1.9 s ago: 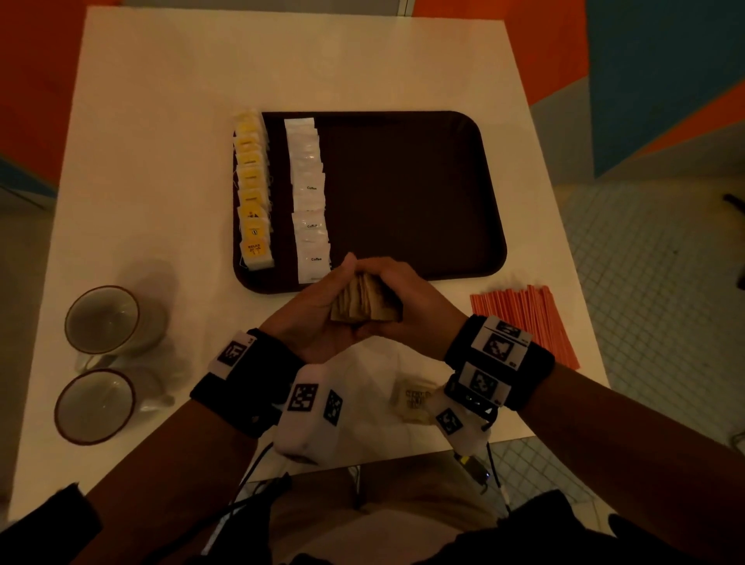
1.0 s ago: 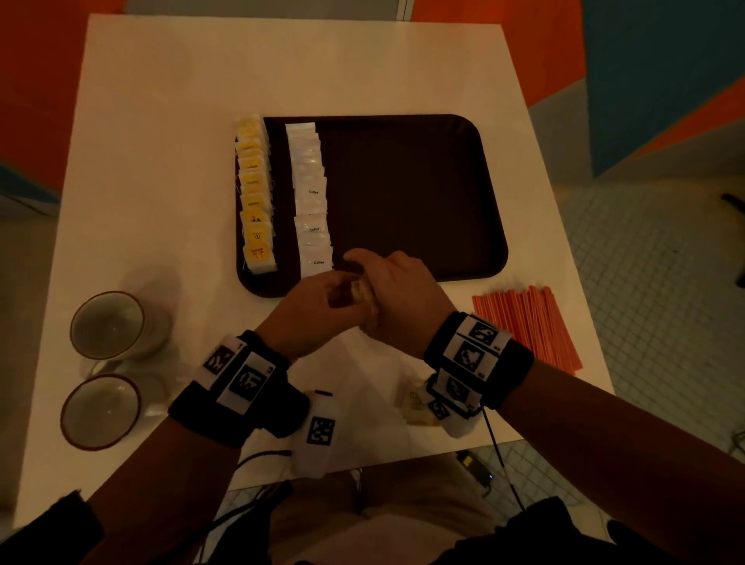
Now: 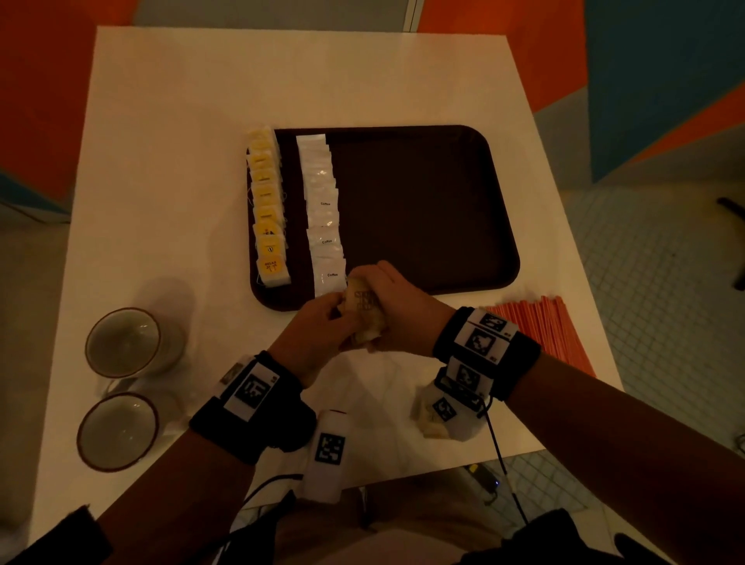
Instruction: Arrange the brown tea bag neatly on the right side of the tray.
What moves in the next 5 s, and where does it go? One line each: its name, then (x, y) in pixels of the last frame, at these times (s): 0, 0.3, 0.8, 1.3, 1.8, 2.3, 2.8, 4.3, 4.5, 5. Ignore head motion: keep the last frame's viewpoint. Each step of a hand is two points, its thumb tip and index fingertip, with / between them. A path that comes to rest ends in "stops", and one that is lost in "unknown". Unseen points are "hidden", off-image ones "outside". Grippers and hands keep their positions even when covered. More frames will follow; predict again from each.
large stack of brown tea bags: (364, 310) (355, 303) (381, 208) (378, 144) (376, 168) (376, 174) (376, 177) (376, 182) stops
left hand: (375, 312)/(377, 301) (348, 299)/(366, 287) (366, 214)/(375, 201) (370, 146)/(374, 139) (362, 151)/(369, 142) (358, 160)/(373, 151) (357, 157)/(376, 146) (356, 168)/(375, 157) (363, 160)/(380, 147) (352, 190)/(350, 176)
right hand: (363, 348)/(349, 276) (355, 304)/(339, 273) (380, 218)/(388, 183) (385, 140)/(392, 128) (385, 156)/(392, 140) (391, 167)/(393, 158) (394, 167)/(391, 160) (399, 171)/(395, 161) (395, 171)/(394, 164) (392, 178)/(398, 175)

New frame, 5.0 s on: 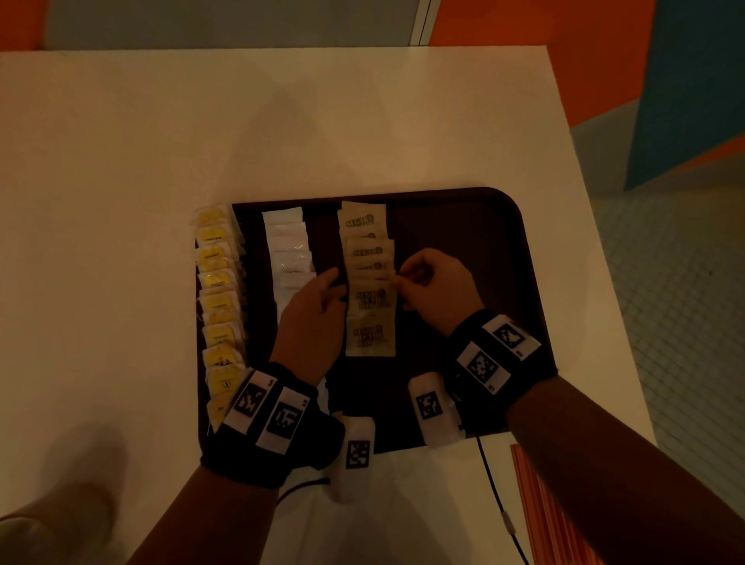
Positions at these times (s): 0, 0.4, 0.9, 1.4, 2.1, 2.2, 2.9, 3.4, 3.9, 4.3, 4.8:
left hand: (335, 295)/(334, 267) (335, 314)/(333, 280) (367, 327)/(352, 283) (345, 311)/(342, 275) (344, 318)/(353, 293) (342, 316)/(344, 285) (349, 288)/(368, 259) (353, 324)/(370, 295) (356, 272)/(372, 242) (345, 267)/(356, 233) (329, 504)/(350, 491)
right hand: (391, 273)/(399, 268) (401, 294)/(408, 288) (382, 345)/(392, 334) (396, 321)/(397, 326) (397, 323)/(394, 315) (397, 321)/(397, 314) (396, 286)/(389, 247) (394, 327)/(393, 295) (403, 284)/(389, 241) (394, 279)/(388, 240) (453, 528)/(441, 496)

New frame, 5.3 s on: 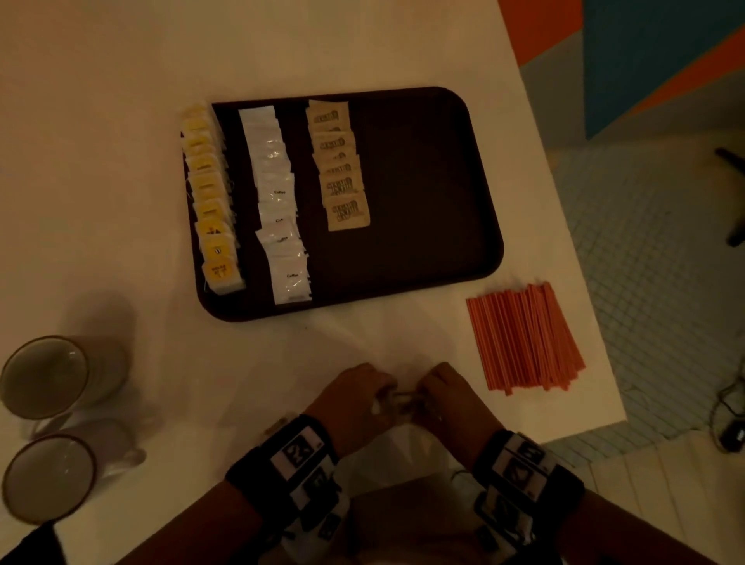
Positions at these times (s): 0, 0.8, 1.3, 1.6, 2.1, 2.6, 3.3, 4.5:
small stack of brown tea bags: (399, 401) (368, 302) (352, 216) (355, 219) (351, 229) stops
left hand: (404, 408)/(398, 382) (350, 298)/(358, 291) (339, 220)/(340, 205) (333, 225)/(342, 206) (323, 234)/(330, 214) (326, 234)/(333, 213) (268, 247)/(265, 210) (334, 257)/(343, 241)
right hand: (408, 413)/(412, 397) (387, 301)/(374, 272) (367, 221)/(363, 208) (370, 233)/(375, 200) (372, 243)/(375, 207) (369, 245)/(370, 212) (371, 250)/(376, 213) (389, 261)/(376, 248)

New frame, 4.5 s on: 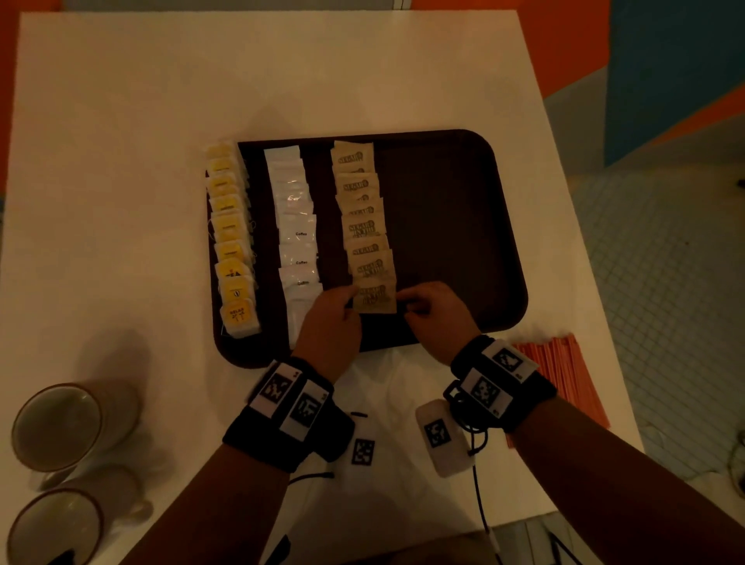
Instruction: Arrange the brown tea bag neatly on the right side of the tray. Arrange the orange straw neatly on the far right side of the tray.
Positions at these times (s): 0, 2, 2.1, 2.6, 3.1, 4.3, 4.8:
bunch of orange straws: (563, 370) (504, 358) (500, 361) (517, 363) (421, 395) (399, 349) (437, 346)
right hand: (409, 309)/(396, 294) (504, 394)/(519, 374) (502, 392)/(516, 373) (507, 398)/(508, 363) (388, 414)/(398, 389) (447, 346)/(389, 353) (412, 376)/(409, 336)

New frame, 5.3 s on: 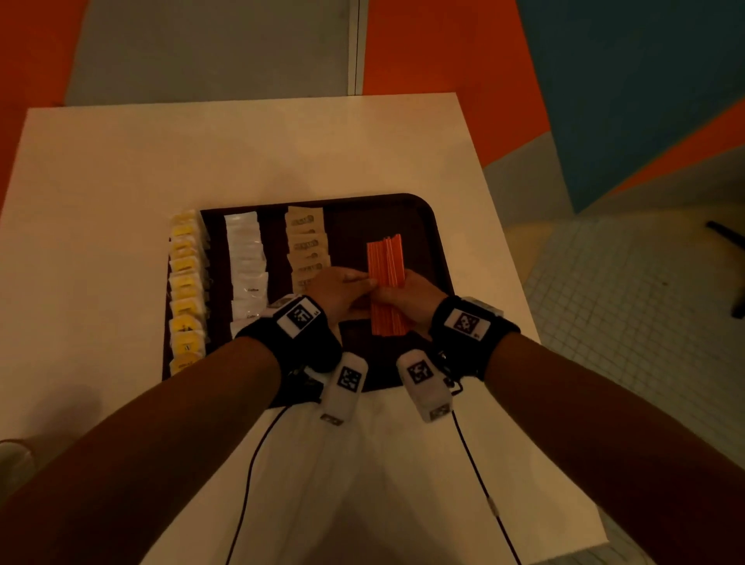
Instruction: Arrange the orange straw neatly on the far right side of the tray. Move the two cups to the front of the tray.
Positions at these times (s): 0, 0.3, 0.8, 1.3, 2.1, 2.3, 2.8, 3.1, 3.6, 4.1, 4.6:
large stack of brown tea bags: (307, 246) (307, 246) (307, 246) (307, 246) (307, 246) (307, 246) (307, 236) (302, 186) (304, 143) stops
small stack of brown tea bags: (315, 329) (315, 329) (315, 329) (315, 329) (315, 329) (315, 329) (309, 312) (305, 250) (309, 203) stops
bunch of orange straws: (388, 285) (384, 269) (390, 273) (393, 273) (387, 276) (387, 276) (380, 260) (370, 205) (369, 164) stops
dark brown tray: (317, 297) (317, 297) (317, 297) (317, 297) (317, 297) (317, 297) (311, 280) (307, 221) (308, 176) stops
left hand: (377, 281)/(382, 280) (371, 265)/(375, 267) (374, 267)/(370, 263) (363, 270)/(364, 269) (328, 333)/(337, 320) (238, 424)/(249, 402) (206, 431)/(219, 404) (214, 317)/(222, 311) (223, 254)/(231, 251) (216, 260)/(219, 236) outside
right hand: (364, 291)/(362, 282) (368, 268)/(372, 268) (396, 263)/(402, 266) (428, 275)/(421, 264) (418, 355)/(409, 346) (407, 400)/(400, 385) (394, 364)/(387, 360) (387, 300)/(382, 296) (383, 246)/(378, 242) (389, 272)/(380, 253) (349, 458)/(340, 452)

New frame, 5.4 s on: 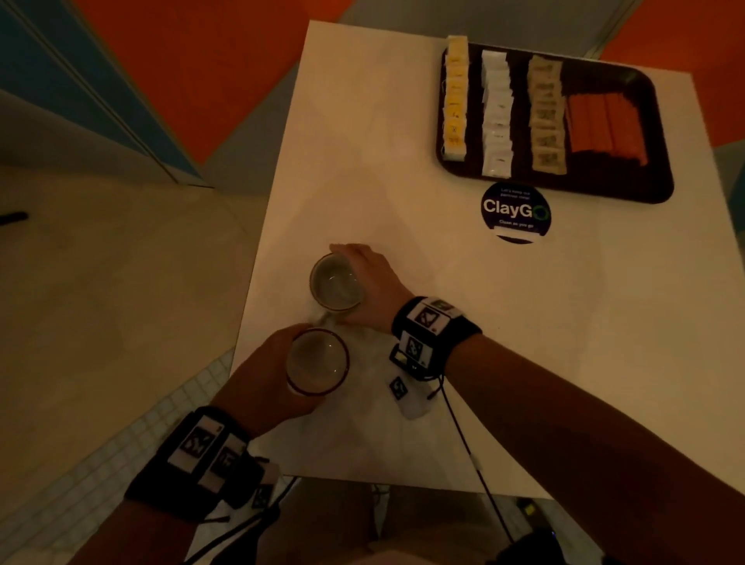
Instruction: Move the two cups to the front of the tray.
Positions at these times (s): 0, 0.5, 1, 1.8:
white cup with brown rim: (339, 282) (406, 279) (403, 274) (410, 106)
white cup with brown rim: (318, 361) (330, 301) (333, 292) (348, 100)
left hand: (329, 402)/(314, 324) (321, 336)/(317, 264) (353, 339)/(365, 335) (347, 133)/(358, 139)
right hand: (331, 322)/(331, 250) (439, 306)/(406, 247) (403, 313)/(421, 334) (418, 135)/(407, 147)

